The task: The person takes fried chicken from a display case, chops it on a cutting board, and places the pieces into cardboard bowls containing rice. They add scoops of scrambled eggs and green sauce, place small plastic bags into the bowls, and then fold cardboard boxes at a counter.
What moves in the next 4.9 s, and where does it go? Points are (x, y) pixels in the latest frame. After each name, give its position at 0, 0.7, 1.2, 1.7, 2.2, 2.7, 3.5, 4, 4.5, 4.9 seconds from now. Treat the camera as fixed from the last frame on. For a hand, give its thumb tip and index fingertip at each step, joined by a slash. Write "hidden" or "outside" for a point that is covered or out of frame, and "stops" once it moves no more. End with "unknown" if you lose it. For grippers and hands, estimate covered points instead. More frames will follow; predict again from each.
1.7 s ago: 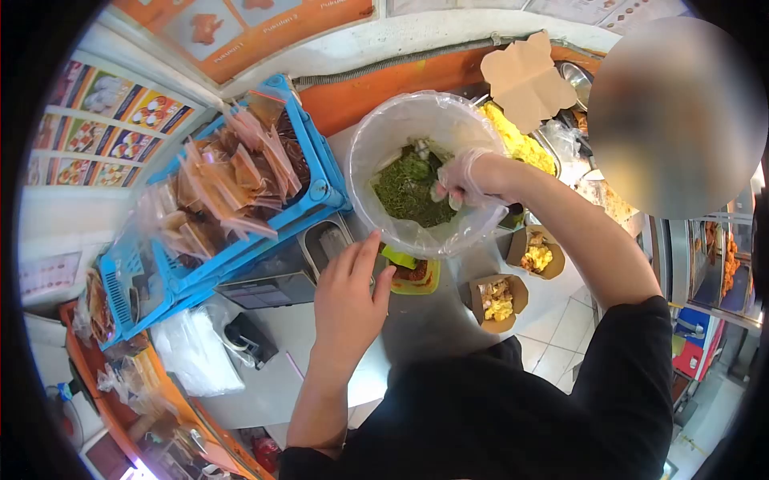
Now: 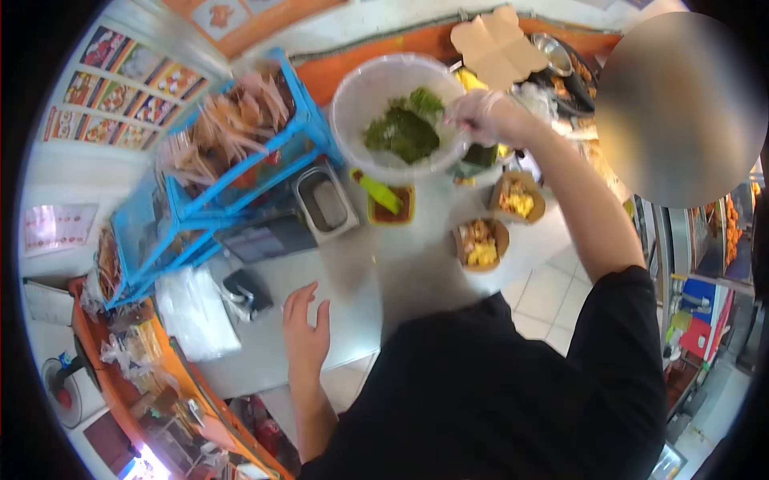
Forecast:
black sauce scoop: (425, 103) (472, 221) (520, 213) (521, 187) (471, 224) (548, 216) (577, 150) (386, 116) stops
left hand: (326, 300)/(315, 279) (354, 347)/(346, 323) (360, 354)/(350, 332) (361, 349)/(351, 326) (368, 344)/(358, 319) (362, 355)/(351, 332) (460, 320)/(442, 302) (453, 369)/(450, 367) (297, 344)/(286, 328) (291, 376)/(287, 360)
right hand: (461, 120)/(455, 119) (495, 248)/(496, 246) (535, 238)/(528, 242) (536, 209)/(536, 207) (495, 249)/(495, 250) (564, 235)/(557, 239) (592, 156)/(586, 155) (476, 78)/(459, 90) (199, 202)/(202, 184) (185, 167)/(186, 154)

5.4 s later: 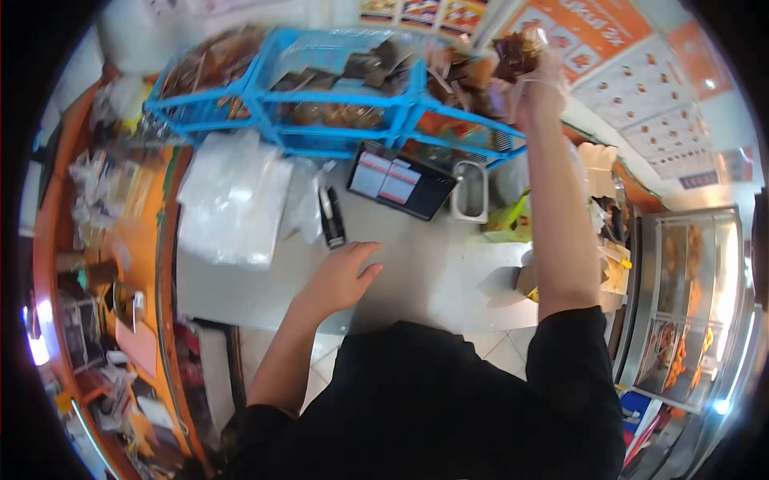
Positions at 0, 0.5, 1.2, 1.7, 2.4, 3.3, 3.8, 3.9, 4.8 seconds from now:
cardboard rice bowl: (593, 272) (593, 272) (593, 272) (593, 272) (593, 272) (593, 272) (593, 272) (593, 272) (584, 292)
bunch of small sauce bags: (517, 58) (503, 272) (580, 318) (592, 318) (593, 99) hidden hidden hidden hidden
small plastic sauce bag: hidden hidden (534, 279) (562, 278) hidden (535, 279) (535, 279) (535, 279) (521, 275)
left hand: (377, 266)/(377, 243) (511, 279)/(512, 260) (580, 312)/(576, 300) (593, 283)/(591, 280) (354, 241)/(352, 238) (330, 170)/(328, 156) (497, 302)/(496, 295) (524, 292)/(518, 281) (518, 280)/(518, 268)
right hand: (531, 47)/(531, 37) (514, 262)/(500, 245) (584, 311)/(581, 304) (595, 311)/(594, 304) (596, 89)/(586, 82) (491, 326)/(490, 326) (596, 295)/(594, 294) (605, 282)/(604, 279) (592, 288)/(591, 278)

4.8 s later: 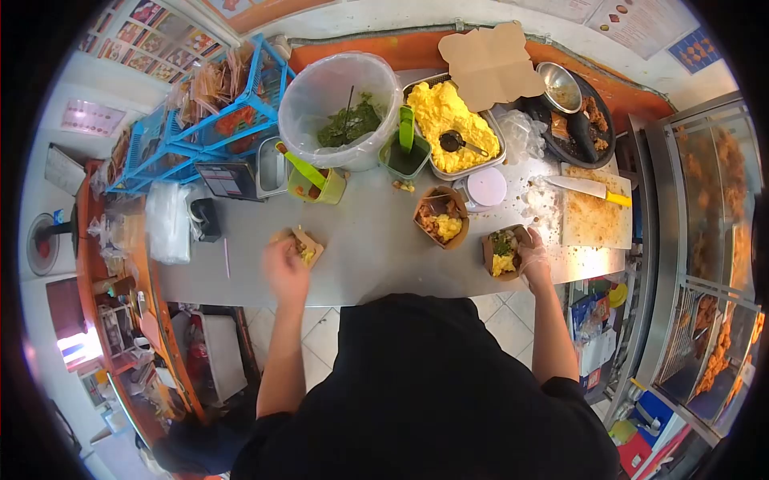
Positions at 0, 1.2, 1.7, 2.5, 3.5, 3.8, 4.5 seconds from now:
cardboard rice bowl: (300, 248) (289, 254) (288, 253) (273, 257) (274, 258) (264, 262) (249, 259)
cardboard rice bowl: (441, 217) (420, 219) (432, 220) (401, 228) (397, 230) (316, 261) (286, 250)
cardboard rice bowl: (506, 252) (447, 240) (462, 235) (435, 241) (433, 234) (334, 232) (297, 234)
small plastic sauce bag: (294, 242) (294, 248) (292, 245) (273, 251) (272, 251) (261, 256) hidden
left hand: (292, 248)/(285, 235) (284, 264)/(287, 274) (269, 261)/(276, 265) (256, 267)/(260, 270) (252, 269)/(258, 271) (241, 270)/(246, 273) (304, 363)/(311, 358)
right hand: (520, 244)/(524, 228) (426, 229)/(445, 228) (443, 210)/(470, 207) (408, 251)/(437, 256) (416, 238)/(422, 232) (326, 244)/(336, 243) (373, 304)/(376, 290)

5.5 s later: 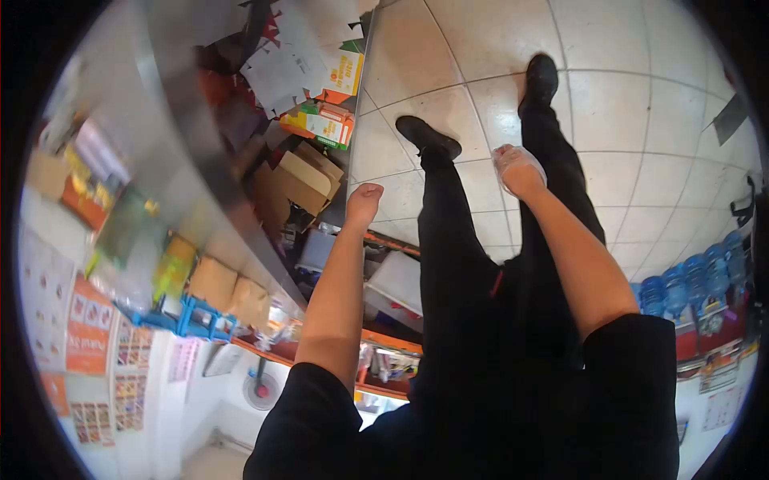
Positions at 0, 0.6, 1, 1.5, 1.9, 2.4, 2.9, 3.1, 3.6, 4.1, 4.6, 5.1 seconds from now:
printed folding cardboard box: (318, 125) (318, 125) (318, 122) (319, 124) (311, 151) (453, 346) (471, 402) (497, 391) (520, 423) (503, 407) (421, 386) (388, 372)
left hand: (380, 183)/(378, 187) (353, 132)/(337, 125) (349, 131)/(335, 120) (338, 139)/(335, 137) (311, 183)/(311, 185) (387, 459)/(359, 466) (475, 411)/(463, 404) (489, 419)/(482, 422) (508, 429)/(505, 433) (484, 419)/(478, 418) (407, 406)/(403, 404) (388, 387)/(388, 385)
right hand: (501, 162)/(501, 159) (460, 210)/(460, 208) (464, 205)/(464, 204) (463, 206)/(462, 204) (456, 189)/(461, 178) (497, 365)/(483, 353) (503, 407)/(498, 385) (537, 385)/(532, 367) (494, 441)/(484, 441) (480, 430)/(474, 418) (404, 395)/(398, 392) (377, 384)/(377, 380)

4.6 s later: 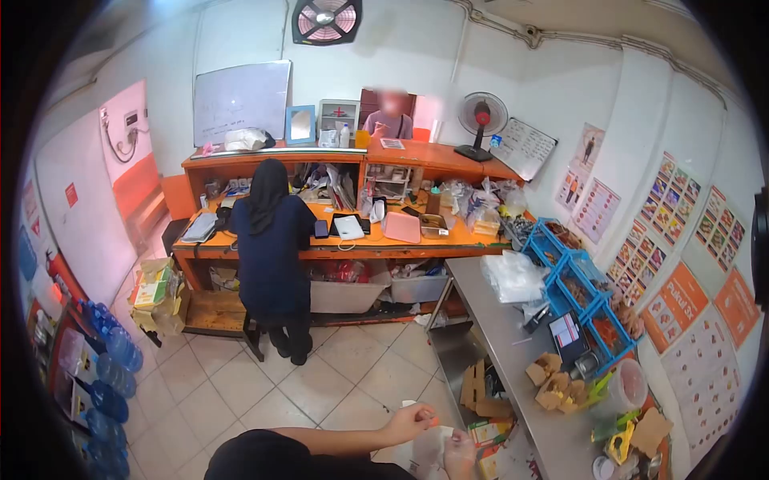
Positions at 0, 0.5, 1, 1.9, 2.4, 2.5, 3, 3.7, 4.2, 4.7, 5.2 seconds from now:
printed folding cardboard box: (430, 446) (410, 346) (365, 242) (376, 183) (373, 184) (376, 187) (393, 194) (394, 189) (392, 198) stops
left hand: (432, 420)/(435, 415) (405, 332)/(404, 332) (375, 248)/(372, 247) (374, 194)/(373, 193) (372, 196)/(369, 195) (372, 197)/(370, 197) (384, 186)/(381, 181) (391, 197)/(392, 192) (387, 207)/(385, 204) (378, 206)/(375, 205) (383, 196)/(383, 198)
right hand: (445, 436)/(449, 431) (420, 330)/(419, 332) (380, 241)/(383, 244) (381, 192)/(378, 190) (379, 191)/(372, 193) (379, 192)/(372, 194) (383, 206)/(379, 209) (393, 194)/(388, 194) (395, 201)/(391, 203) (388, 193)/(387, 197) (387, 198)/(385, 203)

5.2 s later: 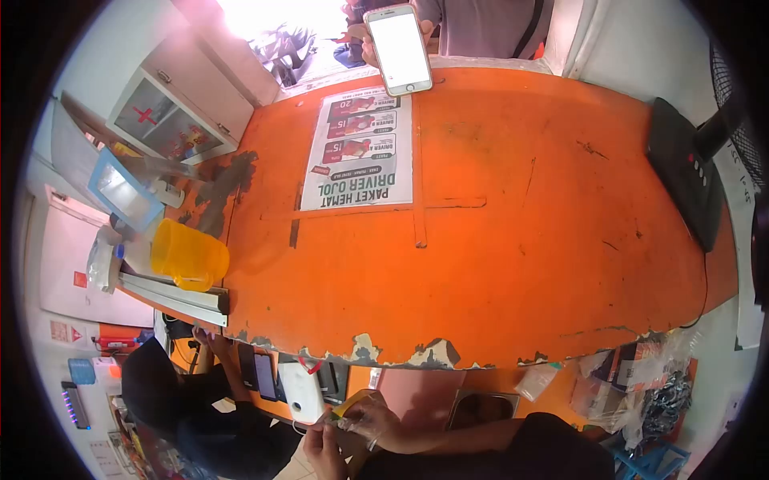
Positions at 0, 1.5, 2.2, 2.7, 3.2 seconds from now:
printed folding cardboard box: (336, 434) outside (506, 478) outside outside
left hand: (326, 424)/(329, 424) outside (478, 479)/outside outside/(523, 470) outside
right hand: (342, 421)/(344, 411) outside outside outside/(535, 474) outside

